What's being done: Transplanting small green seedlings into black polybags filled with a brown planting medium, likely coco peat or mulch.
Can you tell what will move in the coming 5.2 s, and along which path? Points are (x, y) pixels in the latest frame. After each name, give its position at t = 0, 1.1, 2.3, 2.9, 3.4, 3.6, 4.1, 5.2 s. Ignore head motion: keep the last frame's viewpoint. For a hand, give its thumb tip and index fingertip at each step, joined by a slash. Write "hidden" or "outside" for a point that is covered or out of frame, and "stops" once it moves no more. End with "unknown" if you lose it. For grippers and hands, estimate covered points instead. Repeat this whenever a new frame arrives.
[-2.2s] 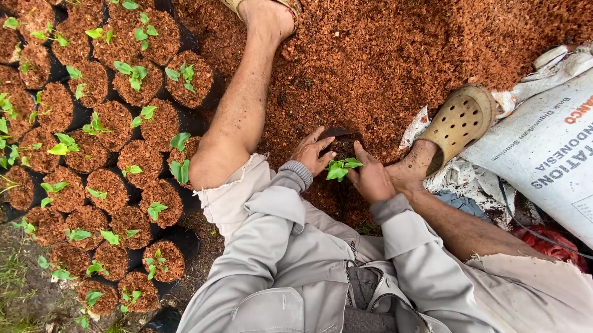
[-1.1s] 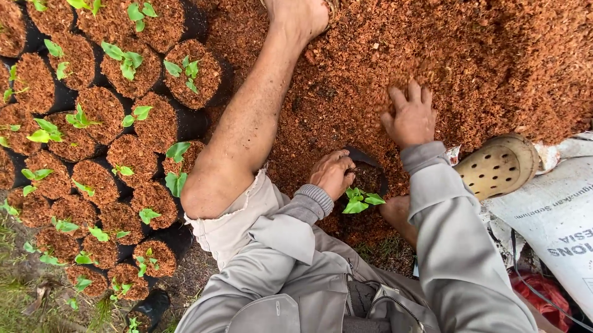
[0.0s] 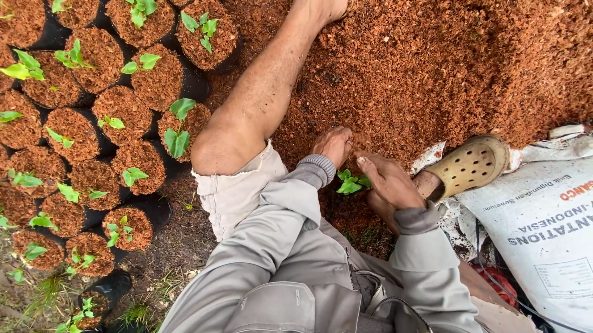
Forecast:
black polybag with green seedling: (356, 168) (347, 154) (347, 156) (346, 153) (349, 150) stops
left hand: (348, 145)/(349, 138) (332, 146)/(330, 133) (326, 160)/(336, 137) (332, 163)/(335, 136) (328, 171)/(333, 160) (329, 173)/(336, 161) (335, 172)/(338, 165) (331, 167)/(335, 165)
right hand: (363, 162)/(357, 160) (380, 137)/(375, 132) (364, 178)/(368, 165) (368, 177)/(367, 161) (339, 200)/(350, 177) (347, 199)/(336, 188) (376, 166)/(379, 161) (348, 179)/(351, 177)

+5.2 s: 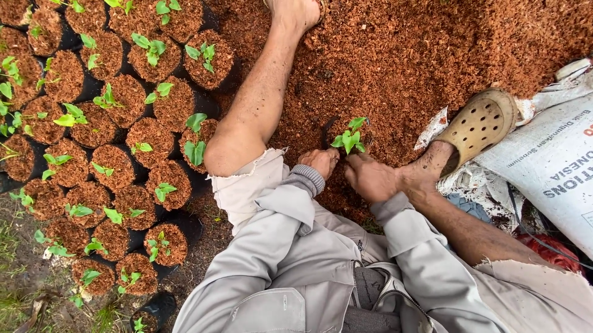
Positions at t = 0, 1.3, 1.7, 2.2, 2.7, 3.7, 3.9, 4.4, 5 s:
black polybag with green seedling: (347, 138) (338, 136) (341, 132) (340, 138) (343, 137) (348, 144) (349, 147) stops
left hand: (331, 161)/(336, 159) (363, 172)/(349, 158) (362, 166)/(356, 151) (352, 177)/(354, 159) (334, 169)/(335, 160) (327, 128)/(321, 125) (329, 134)/(321, 126) (344, 126)/(349, 120) (343, 126)/(349, 123)
right hand: (343, 166)/(348, 164) (444, 40)/(459, 11) (374, 116)/(375, 96) (342, 117)/(336, 115) (366, 155)/(366, 140) (367, 154)/(373, 148) (372, 160)/(376, 158) (355, 165)/(355, 137) (355, 167)/(356, 139)

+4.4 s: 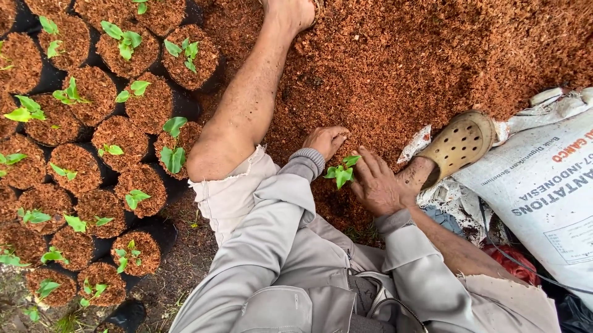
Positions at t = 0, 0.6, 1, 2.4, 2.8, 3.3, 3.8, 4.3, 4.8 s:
black polybag with green seedling: (345, 160) (344, 162) (348, 154) (330, 147) (331, 150) (329, 148) (335, 155) (336, 161) (330, 159)
left hand: (340, 138)/(345, 132) (338, 137)/(343, 134) (334, 146)/(336, 130) (327, 155)/(332, 136) (325, 162)/(302, 138) (312, 154)/(309, 140) (325, 145)/(330, 135) (333, 148)/(338, 138) (323, 155)/(321, 139)
right hand: (350, 178)/(351, 150) (347, 179)/(349, 150) (344, 171)/(355, 143) (362, 154)/(364, 135) (355, 134)/(358, 115) (349, 135)/(351, 131) (354, 147)/(354, 133) (345, 150)/(348, 147) (346, 154)/(348, 144)

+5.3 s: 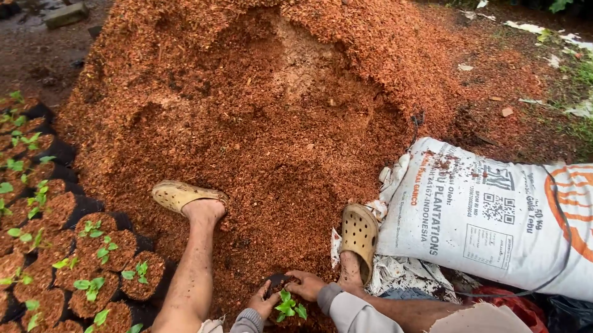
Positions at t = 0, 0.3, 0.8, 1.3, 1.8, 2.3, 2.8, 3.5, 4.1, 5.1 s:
black polybag with green seedling: (285, 297) (283, 297) (288, 288) (292, 302) (292, 302) (280, 301) (277, 296) (270, 295) (268, 295) (261, 290)
left hand: (279, 295)/(269, 282) (274, 297)/(267, 281) (278, 286)/(266, 272) (240, 281)/(236, 264) (234, 285)/(233, 270) (245, 289)/(243, 277) (250, 285)/(251, 279) (268, 301)/(269, 284) (270, 305)/(272, 290) (255, 295)/(261, 282)
right hand: (289, 288)/(286, 275) (295, 294)/(289, 276) (296, 283)/(296, 266) (310, 247)/(307, 239) (287, 173)/(292, 163) (283, 245)/(282, 237) (297, 281)/(292, 265) (281, 263)/(275, 257) (274, 281)/(265, 270) (279, 266)/(278, 265)

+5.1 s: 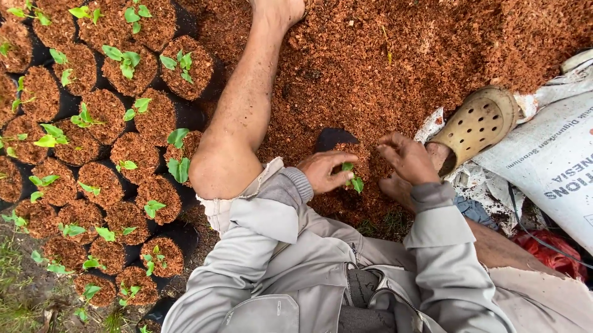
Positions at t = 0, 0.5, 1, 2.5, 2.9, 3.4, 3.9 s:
black polybag with green seedling: (341, 156) (343, 163) (343, 165) (353, 155) (347, 148) (342, 151) (341, 127)
left hand: (348, 172)/(355, 157) (340, 158)/(337, 134) (334, 150)/(346, 142) (340, 145)/(330, 128) (323, 148)/(314, 139) (318, 137)/(315, 128) (321, 125)/(300, 127)
right hand: (384, 150)/(381, 146) (363, 164)/(367, 154) (364, 134)/(361, 115) (364, 168)/(365, 176) (370, 146)/(377, 149) (361, 159)/(360, 162) (363, 152)/(371, 149)

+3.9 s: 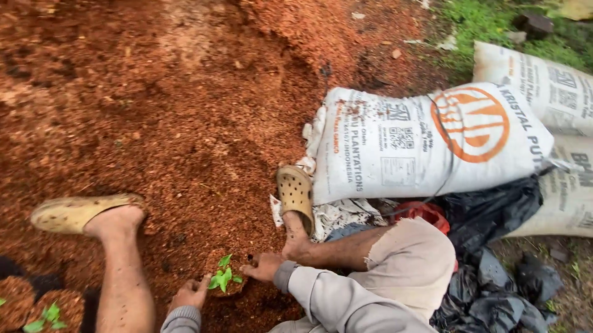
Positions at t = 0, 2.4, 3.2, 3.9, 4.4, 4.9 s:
black polybag with green seedling: (226, 274) (226, 274) (226, 274) (214, 270) (219, 268) (222, 265)
left hand: (208, 275)/(198, 289) (178, 282)/(178, 278) (185, 278)/(184, 274) (199, 256)/(195, 249) (194, 253)/(200, 254) (196, 251)/(198, 242)
right hand: (244, 268)/(255, 258) (264, 253)/(253, 249) (222, 260)/(218, 249) (226, 263)/(218, 248) (220, 257)/(215, 249) (228, 255)/(228, 251)

